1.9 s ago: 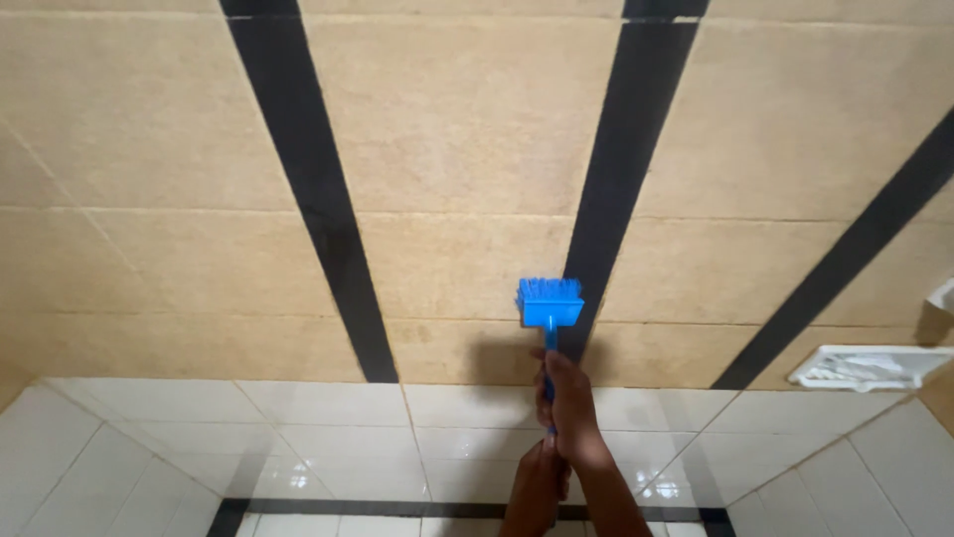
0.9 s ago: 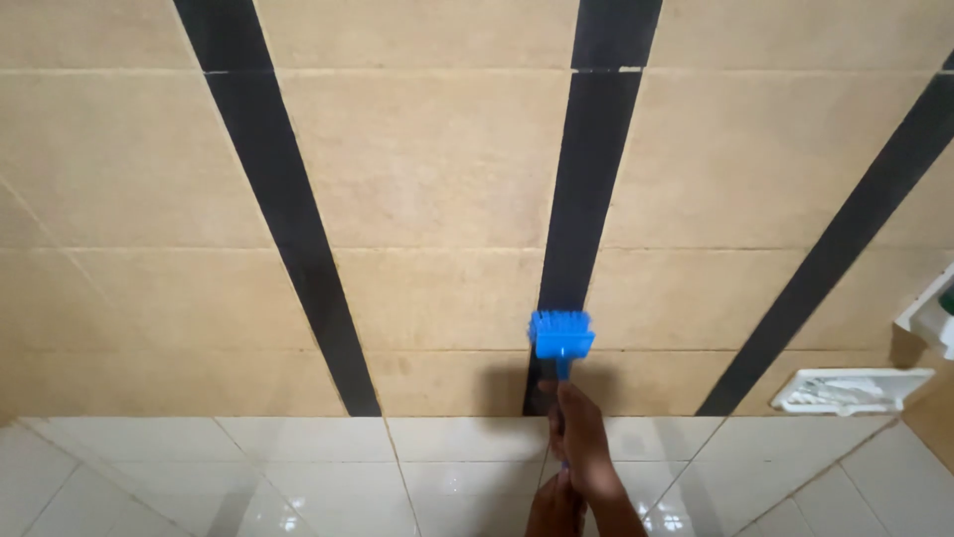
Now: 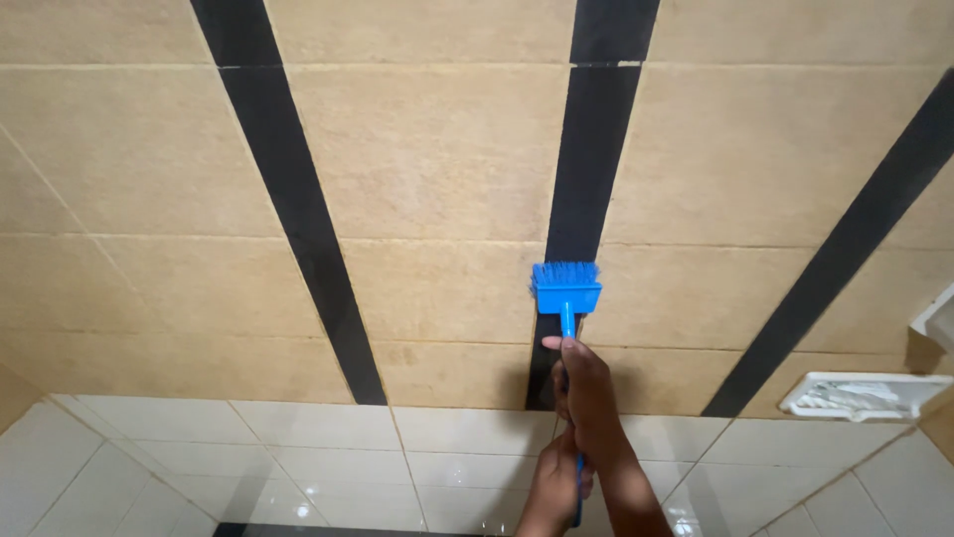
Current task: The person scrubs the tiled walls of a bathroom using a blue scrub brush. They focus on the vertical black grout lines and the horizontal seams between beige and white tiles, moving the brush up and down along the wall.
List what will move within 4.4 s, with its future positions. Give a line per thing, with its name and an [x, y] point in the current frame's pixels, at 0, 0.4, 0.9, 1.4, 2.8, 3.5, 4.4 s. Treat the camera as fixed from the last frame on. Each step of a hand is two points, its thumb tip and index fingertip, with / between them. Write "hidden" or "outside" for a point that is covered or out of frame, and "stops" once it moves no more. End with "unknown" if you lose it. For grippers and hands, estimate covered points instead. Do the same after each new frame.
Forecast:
blue scrub brush: [568, 333] [571, 320] [576, 325] [574, 330] [555, 328] [574, 320] [585, 290]
left hand: [567, 430]/[588, 450] [569, 416]/[587, 443] [572, 421]/[592, 446] [573, 429]/[590, 455] [569, 458]/[569, 457] [600, 444]/[602, 442] [596, 411]/[602, 419]
right hand: [569, 344]/[549, 345] [572, 330]/[549, 331] [576, 336]/[555, 336] [574, 341]/[552, 342] [552, 350]/[539, 334] [583, 343]/[559, 346] [586, 307]/[563, 311]

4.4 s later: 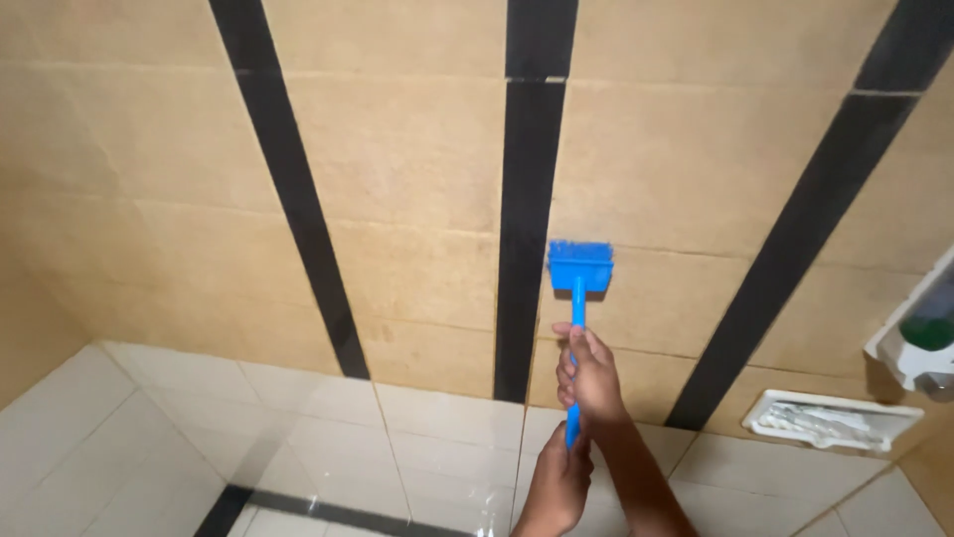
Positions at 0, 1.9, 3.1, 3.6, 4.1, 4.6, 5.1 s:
blue scrub brush: [578, 313] [604, 309] [609, 332] [607, 336] [610, 335] [619, 337] [609, 344]
right hand: [578, 330]/[557, 333] [605, 323]/[584, 330] [608, 342]/[589, 348] [608, 345]/[588, 350] [610, 346]/[591, 352] [618, 351]/[598, 354] [610, 354]/[592, 360]

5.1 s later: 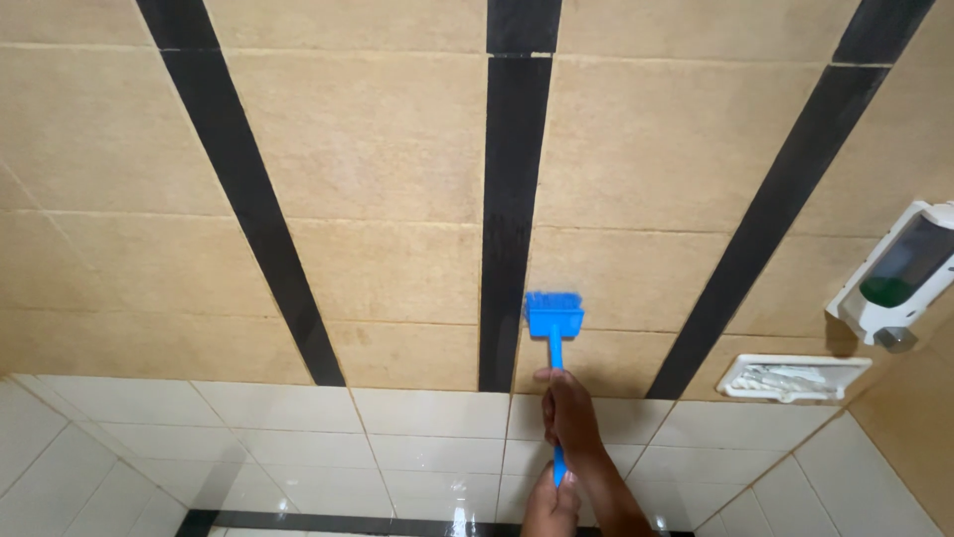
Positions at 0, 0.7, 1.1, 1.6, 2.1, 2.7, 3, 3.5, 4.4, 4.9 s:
blue scrub brush: [556, 358] [553, 367] [564, 359] [559, 362] [559, 370] [550, 370] [552, 346] [542, 347] [565, 346] [583, 334]
left hand: [570, 474]/[577, 466] [568, 480]/[573, 475] [576, 475]/[582, 472] [572, 489]/[579, 481] [568, 482]/[571, 474] [563, 474]/[566, 468] [565, 458]/[567, 459] [562, 452]/[562, 462] [590, 451]/[590, 438] [605, 440]/[610, 433]
right hand: [558, 374]/[539, 379] [555, 382]/[536, 385] [566, 374]/[546, 379] [563, 378]/[541, 385] [562, 383]/[541, 392] [550, 384]/[530, 395] [551, 364]/[531, 375] [544, 359]/[526, 372] [574, 359]/[557, 371] [595, 348]/[575, 358]

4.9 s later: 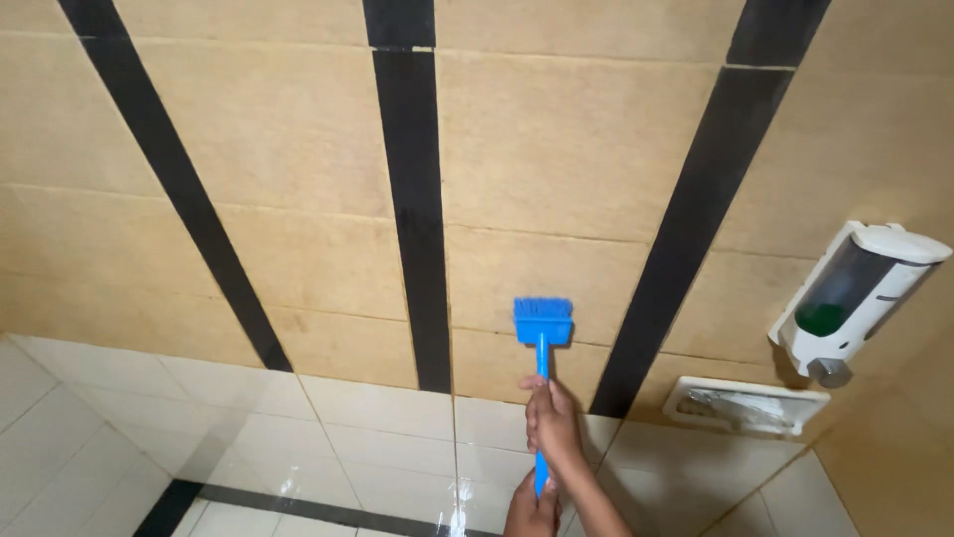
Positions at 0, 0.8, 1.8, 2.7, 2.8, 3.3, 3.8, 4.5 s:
blue scrub brush: [543, 365] [545, 358] [503, 313] [512, 302] [511, 305] [514, 306] [515, 308] [530, 322]
left hand: [553, 479]/[563, 473] [542, 473]/[550, 471] [518, 426]/[525, 419] [526, 416]/[533, 410] [527, 418]/[532, 407] [530, 416]/[534, 411] [530, 417]/[534, 415] [540, 435]/[545, 431]
right hand: [540, 381]/[522, 388] [538, 372]/[519, 377] [501, 325]/[484, 335] [511, 316]/[493, 325] [510, 318]/[492, 328] [513, 318]/[495, 328] [514, 319]/[496, 331] [527, 334]/[510, 344]

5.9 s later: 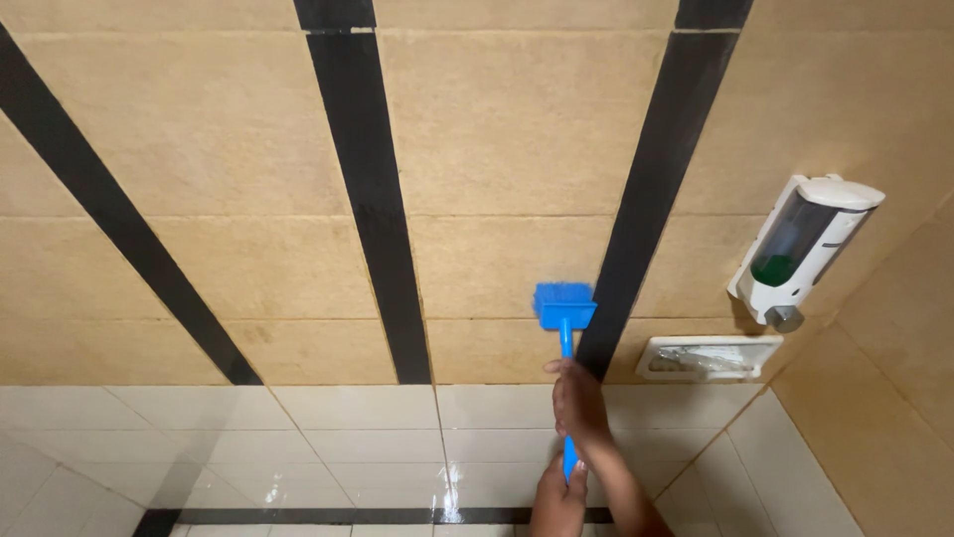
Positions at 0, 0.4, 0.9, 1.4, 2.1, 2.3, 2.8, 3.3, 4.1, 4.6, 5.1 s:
blue scrub brush: [566, 351] [564, 347] [547, 356] [529, 365] [559, 376] [568, 374] [572, 384] [577, 391] [572, 395] [576, 396] [567, 402]
left hand: [581, 461]/[586, 460] [579, 459]/[584, 460] [559, 471]/[563, 470] [546, 478]/[548, 482] [571, 491]/[574, 485] [577, 489]/[576, 472] [584, 495]/[584, 482] [598, 500]/[602, 495] [598, 504]/[602, 507] [600, 504]/[604, 503] [592, 512]/[595, 504]
right hand: [569, 363]/[548, 371] [565, 360]/[545, 369] [544, 372]/[525, 380] [525, 380]/[508, 387] [559, 392]/[539, 398] [564, 396]/[545, 397] [569, 399]/[553, 404] [581, 399]/[562, 411] [575, 400]/[557, 415] [580, 403]/[562, 416] [569, 410]/[555, 425]

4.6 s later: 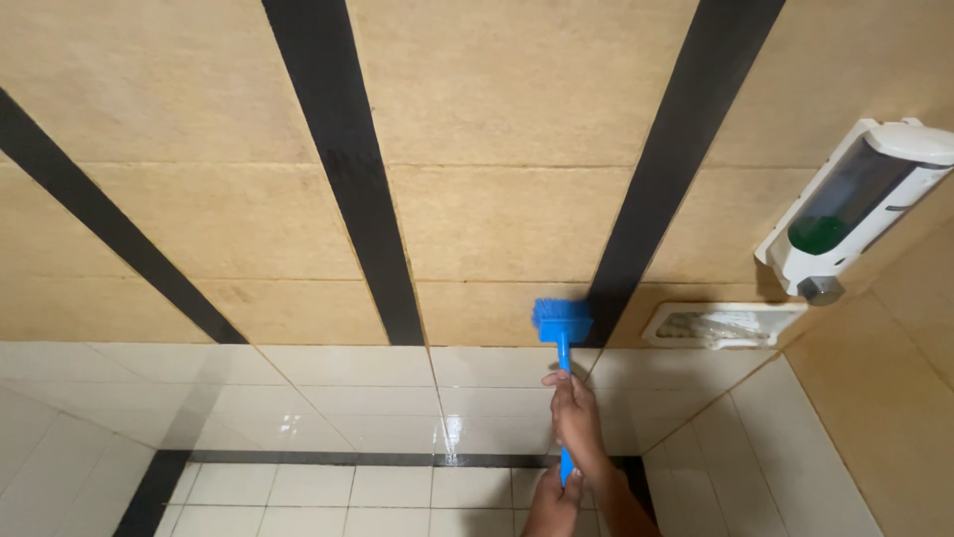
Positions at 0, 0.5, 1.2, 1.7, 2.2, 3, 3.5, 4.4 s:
blue scrub brush: [563, 364] [555, 369] [545, 372] [537, 361] [535, 368] [526, 362] [524, 349] [496, 346]
left hand: [577, 471]/[582, 469] [570, 476]/[573, 467] [560, 476]/[565, 472] [550, 468]/[554, 467] [542, 470]/[546, 471] [535, 462]/[537, 464] [530, 451]/[532, 452] [509, 443]/[510, 445]
right hand: [565, 375]/[545, 386] [554, 380]/[538, 393] [543, 383]/[528, 397] [532, 374]/[518, 389] [529, 376]/[514, 391] [521, 371]/[505, 384] [517, 361]/[501, 371] [490, 352]/[478, 370]

